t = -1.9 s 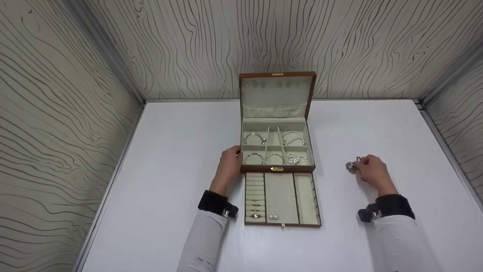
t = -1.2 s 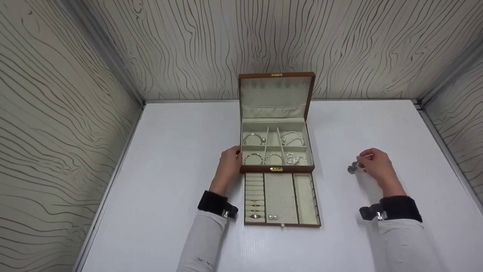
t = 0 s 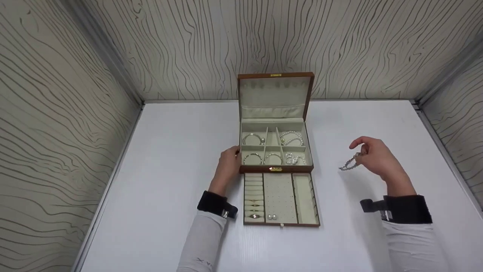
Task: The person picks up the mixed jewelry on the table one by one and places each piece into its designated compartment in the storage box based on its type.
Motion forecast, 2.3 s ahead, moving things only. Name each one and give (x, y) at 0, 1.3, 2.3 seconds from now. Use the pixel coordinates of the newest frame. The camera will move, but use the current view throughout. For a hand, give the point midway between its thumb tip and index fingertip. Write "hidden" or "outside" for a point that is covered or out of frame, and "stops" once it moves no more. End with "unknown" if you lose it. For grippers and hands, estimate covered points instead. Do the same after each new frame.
silver chain necklace: (349, 162) (342, 154) (335, 141)
left hand: (247, 157) (248, 157) (266, 137)
right hand: (358, 159) (364, 145) (356, 120)

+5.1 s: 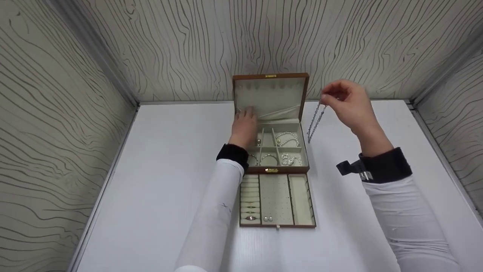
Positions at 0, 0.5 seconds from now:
silver chain necklace: (315, 122) (288, 98)
right hand: (327, 101) (298, 71)

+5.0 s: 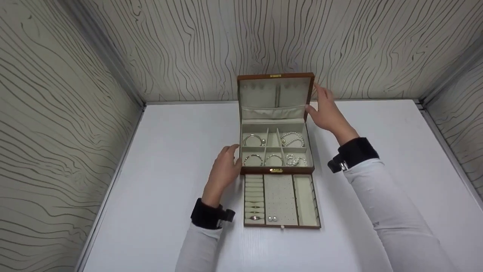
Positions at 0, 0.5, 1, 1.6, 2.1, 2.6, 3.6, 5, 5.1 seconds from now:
cream-lined jewelry tray: (281, 200) (281, 200) (281, 200) (280, 200) (281, 204) (285, 201) (280, 159) (276, 142) (276, 142)
left hand: (246, 157) (243, 182) (251, 191) (250, 192) (249, 195) (251, 193) (249, 161) (249, 148) (250, 149)
right hand: (317, 101) (326, 153) (318, 181) (319, 195) (320, 198) (324, 195) (321, 154) (314, 139) (314, 139)

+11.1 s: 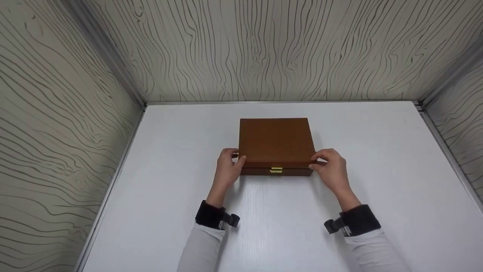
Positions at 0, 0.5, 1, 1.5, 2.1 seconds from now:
left hand: (248, 159) (249, 160) (258, 162) stops
right hand: (316, 169) (315, 169) (305, 164) stops

